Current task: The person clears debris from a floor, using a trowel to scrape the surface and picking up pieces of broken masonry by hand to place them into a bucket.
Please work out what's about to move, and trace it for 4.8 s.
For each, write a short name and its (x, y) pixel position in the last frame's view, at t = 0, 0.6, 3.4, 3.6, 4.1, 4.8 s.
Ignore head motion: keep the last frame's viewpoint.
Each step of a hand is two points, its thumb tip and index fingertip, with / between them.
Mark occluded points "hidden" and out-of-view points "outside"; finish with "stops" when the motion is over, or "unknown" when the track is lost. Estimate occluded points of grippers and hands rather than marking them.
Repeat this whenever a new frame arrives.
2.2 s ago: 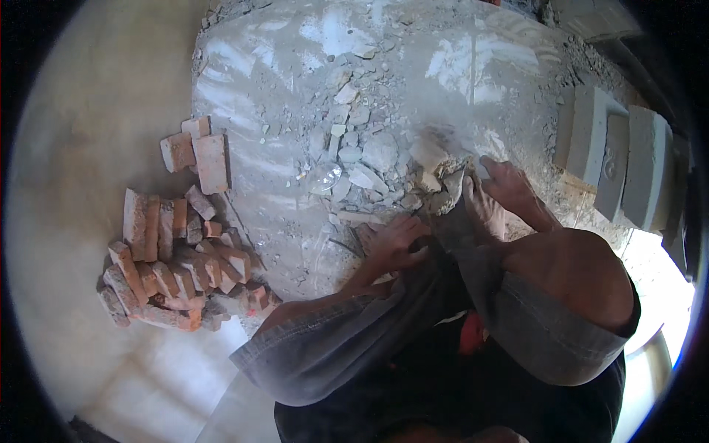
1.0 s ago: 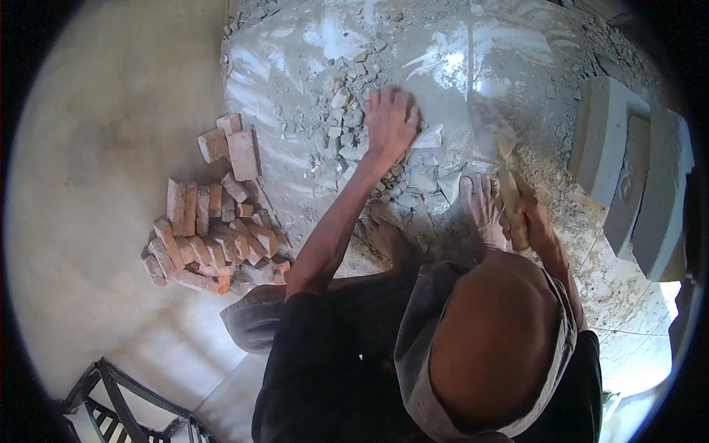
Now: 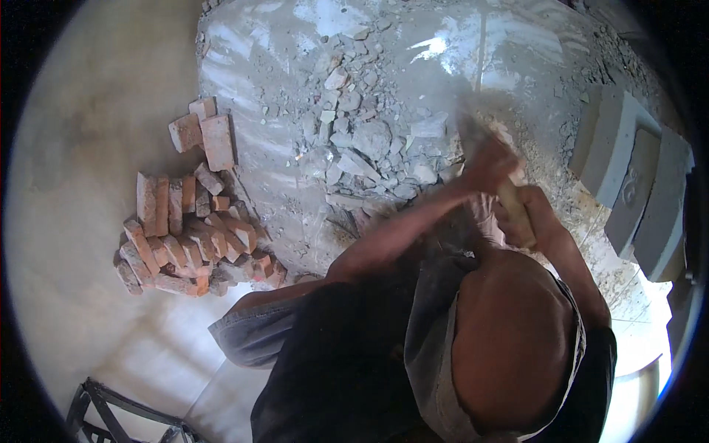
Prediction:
wooden-handled trowel: (490, 161) (459, 121) outside (438, 61) (440, 49) (494, 29)
left hand: (518, 170)/(508, 167) (482, 103)/(476, 105) (196, 229)/(183, 218) (192, 231)/(175, 220) (187, 240)/(167, 227) (185, 239)/(165, 227)
right hand: (511, 192)/(505, 204) (487, 118)/(474, 138) outside (473, 18)/(455, 25) (455, 10)/(452, 7) outside

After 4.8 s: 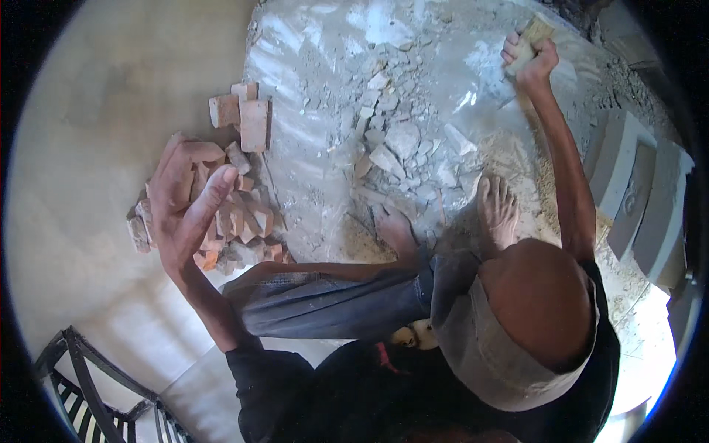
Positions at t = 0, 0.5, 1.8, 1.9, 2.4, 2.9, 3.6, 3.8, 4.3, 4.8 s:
wooden-handled trowel: (518, 55) (508, 59) (465, 57) (488, 40) (535, 165) (524, 137) (457, 117) (466, 38) (438, 101) (420, 14)
left hand: (236, 171)/(218, 159) (238, 187)/(225, 172) (254, 167)/(234, 151) (242, 198)/(223, 178) (261, 158)/(243, 138) (266, 154)/(246, 129) (278, 136)/(258, 107) (272, 149)/(251, 121) (284, 140)/(266, 113) (188, 177)/(175, 152)
right hand: (532, 23)/(517, 18) (521, 36)/(520, 31) (479, 24)/(473, 26) (505, 23)/(492, 9) (598, 219)/(576, 183) (540, 173)/(538, 159) (470, 123)/(470, 114) (485, 47)/(486, 43) (459, 121)/(455, 110) (437, 23)/(439, 15)

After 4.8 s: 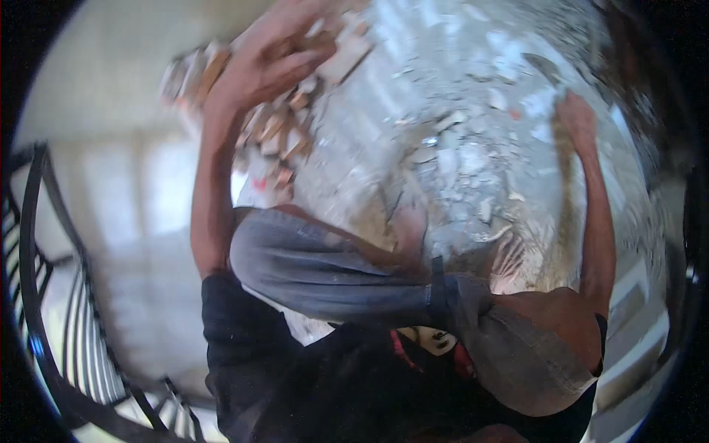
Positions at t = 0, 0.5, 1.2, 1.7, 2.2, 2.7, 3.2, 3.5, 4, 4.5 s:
wooden-handled trowel: (554, 82) (556, 104) hidden hidden hidden (322, 336) (323, 328) (348, 304) (293, 308) (347, 280)
left hand: (325, 43)/(327, 13) (398, 291)/(401, 270) (393, 268)/(374, 264) (408, 246)/(409, 231) (380, 263)/(391, 256) (331, 323)/(332, 330) (336, 328)/(332, 330) (358, 314)/(351, 314) (303, 304)/(302, 308) (358, 296)/(351, 290)
right hand: (561, 99)/(566, 94) (563, 111)/(568, 90) (535, 141)/(531, 119) (442, 202)/(438, 185) (412, 242)/(400, 230) (510, 166)/(498, 157) (546, 143)/(534, 137) (536, 128)/(524, 124) (556, 136)/(544, 134) (537, 137)/(524, 136)

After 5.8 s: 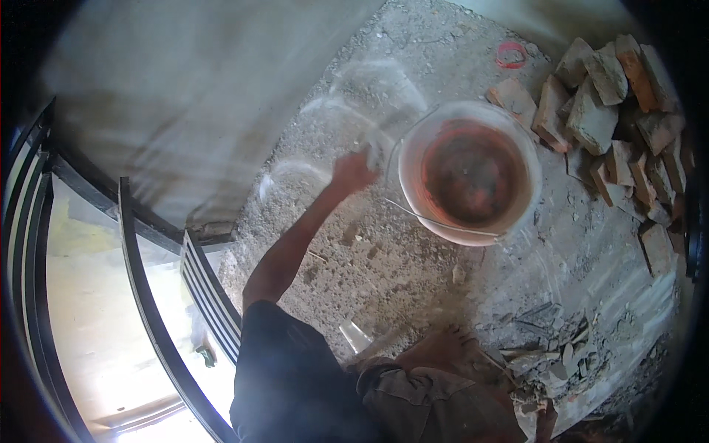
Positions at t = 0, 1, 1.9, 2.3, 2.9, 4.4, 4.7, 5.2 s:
wooden-handled trowel: (368, 150) (549, 280) (272, 237) (393, 257) (340, 341) (496, 332) (525, 417) (542, 439)
pink plastic bucket: (470, 173) (597, 282) (593, 285) stops
clear plastic cup: (354, 336) (354, 336) (354, 336) (354, 336) (353, 329) (524, 345) stops
left hand: (375, 168)/(364, 148) (573, 257)/(579, 255) (289, 247)/(279, 246) (396, 287)/(380, 267) (364, 351)/(342, 344) (477, 372)/(485, 352) (529, 425)/(547, 413) (504, 341)/(530, 324)
right hand: (542, 407)/(547, 396) (553, 395)/(556, 377) (565, 396)/(566, 378) (563, 390)/(565, 370) (567, 377)/(568, 358) (488, 403)/(503, 381) (523, 423)/(539, 408) outside/(533, 440)

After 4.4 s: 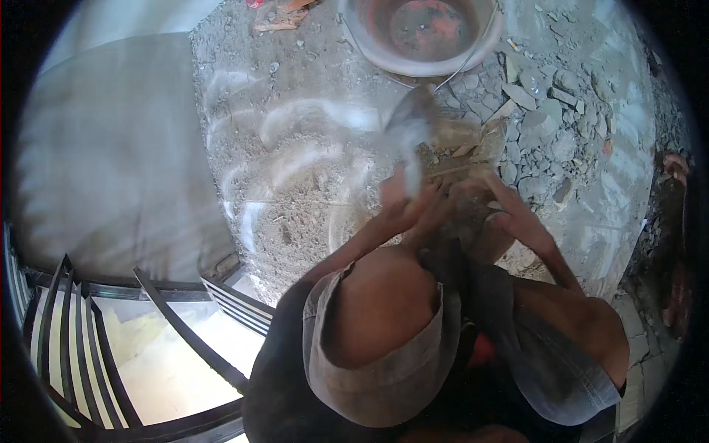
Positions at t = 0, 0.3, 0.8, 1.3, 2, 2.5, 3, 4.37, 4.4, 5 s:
wooden-handled trowel: (410, 144) (571, 210) (638, 235) (625, 236) (641, 247) hidden hidden hidden hidden hidden
clear plastic cup: (456, 135) (456, 135) (456, 135) (512, 117) (349, 100) (360, 91) (363, 86) (438, 6) stops
left hand: (437, 193)/(424, 169) (562, 206)/(566, 174) (449, 149)/(449, 111) (513, 157)/(517, 126) (365, 114)/(333, 95) (383, 100)/(349, 78) (379, 93)/(340, 73) (426, 47)/(396, 20) (451, 63)/(419, 28) (535, 84)/(516, 54)
right hand: (492, 218)/(478, 182) (576, 219)/(579, 189) (638, 248)/(630, 243) (627, 250)/(621, 246) (630, 233)/(642, 243) (593, 122)/(593, 104) (607, 203)/(612, 189) (596, 177)/(610, 165) (601, 172)/(615, 161) (592, 153)/(589, 131)

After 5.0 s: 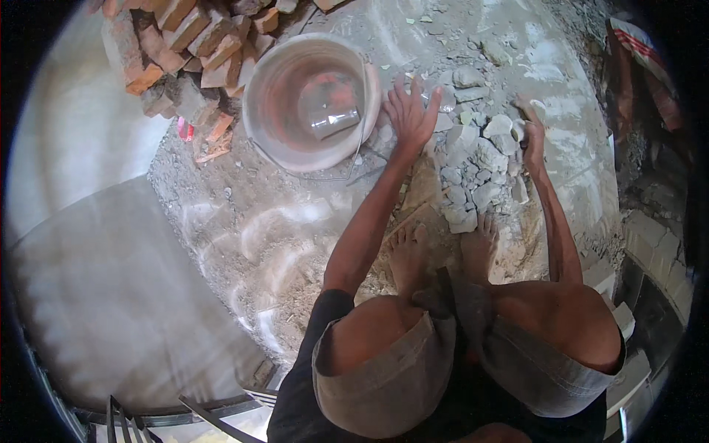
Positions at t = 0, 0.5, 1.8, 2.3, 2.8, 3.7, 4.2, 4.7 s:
handful of grey masonry chunks: (483, 144) (465, 149) (314, 105) stops
handful of rubble with pale green tile shard: (468, 83) (468, 83) (468, 83) (464, 83) (459, 90) (476, 132) (323, 86) (330, 99)
left hand: (444, 96)/(415, 78) (447, 110)/(436, 103) (345, 124)/(291, 108) (442, 88)/(417, 61) (444, 78)/(427, 59) (440, 105)/(449, 92) (256, 73)/(265, 62) (368, 180)/(340, 167)
right hand: (527, 122)/(515, 102) (495, 115)/(477, 114) (434, 35)/(419, 12) (482, 72)/(469, 56) (485, 84)/(478, 63) (505, 116)/(479, 103) (363, 48)/(319, 63) (562, 180)/(568, 163)

